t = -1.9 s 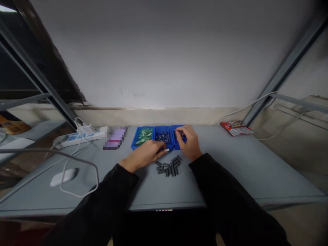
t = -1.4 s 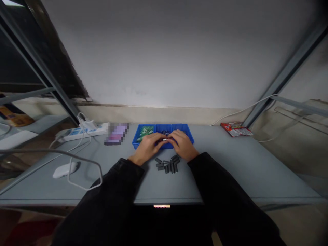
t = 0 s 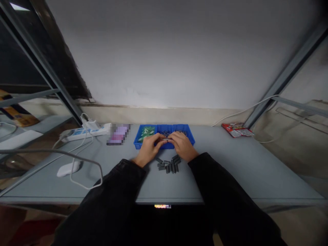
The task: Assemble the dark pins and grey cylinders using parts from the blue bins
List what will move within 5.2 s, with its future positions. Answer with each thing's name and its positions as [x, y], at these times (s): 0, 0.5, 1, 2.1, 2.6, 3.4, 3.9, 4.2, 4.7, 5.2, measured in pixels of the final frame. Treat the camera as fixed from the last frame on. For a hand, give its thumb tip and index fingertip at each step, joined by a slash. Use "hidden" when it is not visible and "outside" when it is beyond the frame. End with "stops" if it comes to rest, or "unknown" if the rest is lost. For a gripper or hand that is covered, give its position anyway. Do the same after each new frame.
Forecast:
grey metal cylinder: [166, 140] [165, 140] [165, 139] [165, 140] [165, 141] [165, 140] [166, 141] [165, 140] [172, 131] [181, 133]
dark pin: [169, 139] [168, 140] [168, 139] [168, 140] [168, 140] [168, 139] [168, 140] [168, 140] [175, 131] hidden
left hand: [166, 141]/[166, 139] [166, 140]/[166, 140] [166, 141]/[166, 139] [166, 141]/[167, 140] [166, 141]/[167, 140] [166, 141]/[166, 140] [166, 141]/[167, 140] [166, 141]/[166, 140] [165, 140]/[165, 140] [160, 157]/[161, 157]
right hand: [169, 140]/[166, 141] [168, 140]/[167, 143] [167, 141]/[166, 139] [167, 141]/[166, 141] [167, 141]/[167, 140] [167, 141]/[167, 140] [167, 141]/[167, 141] [168, 140]/[166, 141] [177, 132]/[174, 133] [186, 133]/[184, 133]

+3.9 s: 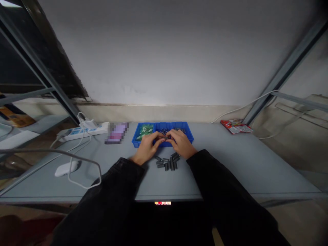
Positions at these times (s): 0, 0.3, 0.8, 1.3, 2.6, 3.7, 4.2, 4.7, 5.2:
grey metal cylinder: [164, 139] [164, 138] [170, 129] [180, 130] hidden hidden hidden hidden hidden
grey metal cylinder: [158, 159] [158, 159] [158, 159] [158, 158] [166, 135] stops
dark pin: [167, 138] [166, 137] [173, 128] hidden hidden hidden hidden hidden hidden
left hand: [164, 139]/[165, 138] [164, 138]/[164, 138] [163, 138]/[163, 138] [159, 155]/[159, 155] [167, 135]/[167, 132] [165, 137]/[166, 135] stops
right hand: [166, 139]/[165, 139] [166, 138]/[164, 139] [175, 129]/[173, 131] [184, 131]/[183, 130] [168, 135]/[167, 136] [167, 137]/[166, 138] [166, 138]/[164, 136] [168, 136]/[166, 137] [169, 134]/[168, 136]

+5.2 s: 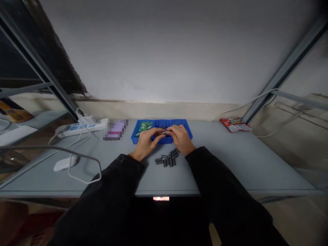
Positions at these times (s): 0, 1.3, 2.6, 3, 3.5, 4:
grey metal cylinder: [164, 133] [177, 127] hidden hidden hidden hidden
grey metal cylinder: [165, 156] [165, 155] [162, 137] stops
left hand: [165, 136]/[164, 132] [168, 155]/[166, 155] [163, 138]/[163, 136] stops
right hand: [168, 131]/[167, 133] [180, 126]/[177, 125] [165, 137]/[165, 140] [165, 137]/[161, 136] stops

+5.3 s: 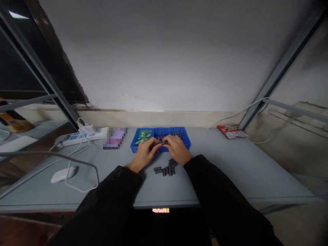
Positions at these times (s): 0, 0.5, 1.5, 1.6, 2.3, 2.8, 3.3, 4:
grey metal cylinder: [161, 143] [162, 144] [181, 134] hidden hidden hidden hidden hidden
grey metal cylinder: [158, 169] [158, 169] [158, 169] [157, 167] [160, 165] [164, 152] [163, 145] [162, 143]
left hand: [161, 145]/[160, 146] [161, 145]/[160, 146] [162, 170]/[160, 165] [160, 172]/[159, 166] [161, 169]/[162, 167] [165, 153]/[166, 154] [165, 146]/[164, 145] [163, 143]/[162, 144]
right hand: [164, 144]/[162, 144] [164, 143]/[162, 144] [183, 132]/[181, 131] [185, 129]/[183, 127] [170, 138]/[167, 139] [172, 136]/[169, 138] [163, 144]/[169, 150] [166, 141]/[163, 142]

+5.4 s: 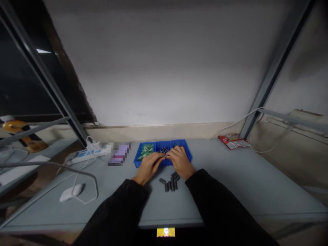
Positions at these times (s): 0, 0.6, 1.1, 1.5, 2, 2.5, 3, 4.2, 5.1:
grey metal cylinder: [164, 157] [162, 157] [163, 160] [163, 159] [164, 159] [179, 143] [179, 148] hidden hidden
grey metal cylinder: [162, 181] [162, 181] [162, 181] [162, 181] [162, 181] [162, 181] [162, 182] hidden [160, 163]
dark pin: [167, 156] [167, 157] [166, 160] [166, 158] [167, 158] [182, 144] hidden hidden hidden
left hand: [163, 159]/[165, 158] [162, 159]/[163, 158] [163, 160]/[164, 158] [163, 160]/[164, 159] [164, 161]/[164, 160] [166, 165]/[167, 166] [163, 184]/[163, 179] [166, 162]/[169, 162] [164, 161]/[162, 159]
right hand: [166, 157]/[165, 159] [167, 157]/[167, 158] [166, 160]/[165, 160] [165, 161]/[165, 159] [166, 160]/[165, 160] [181, 146]/[180, 145] [182, 149]/[179, 148] [168, 156]/[168, 163] [161, 163]/[162, 161]

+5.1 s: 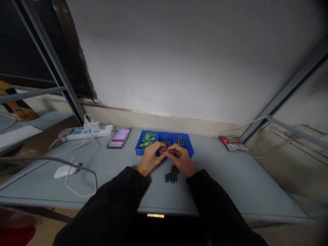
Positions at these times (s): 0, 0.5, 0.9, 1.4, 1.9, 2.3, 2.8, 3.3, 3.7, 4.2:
grey metal cylinder: [165, 152] [167, 151] [168, 141] [170, 145] stops
dark pin: [168, 152] [169, 150] [171, 140] [172, 146] stops
left hand: [168, 151]/[167, 149] [169, 151]/[168, 150] [169, 144]/[169, 139] [168, 148]/[169, 145] [168, 147]/[169, 143] [168, 146]/[168, 143] [168, 147]/[169, 144] stops
right hand: [166, 153]/[166, 151] [168, 150]/[167, 149] [173, 140]/[171, 140] [171, 145]/[170, 145] stops

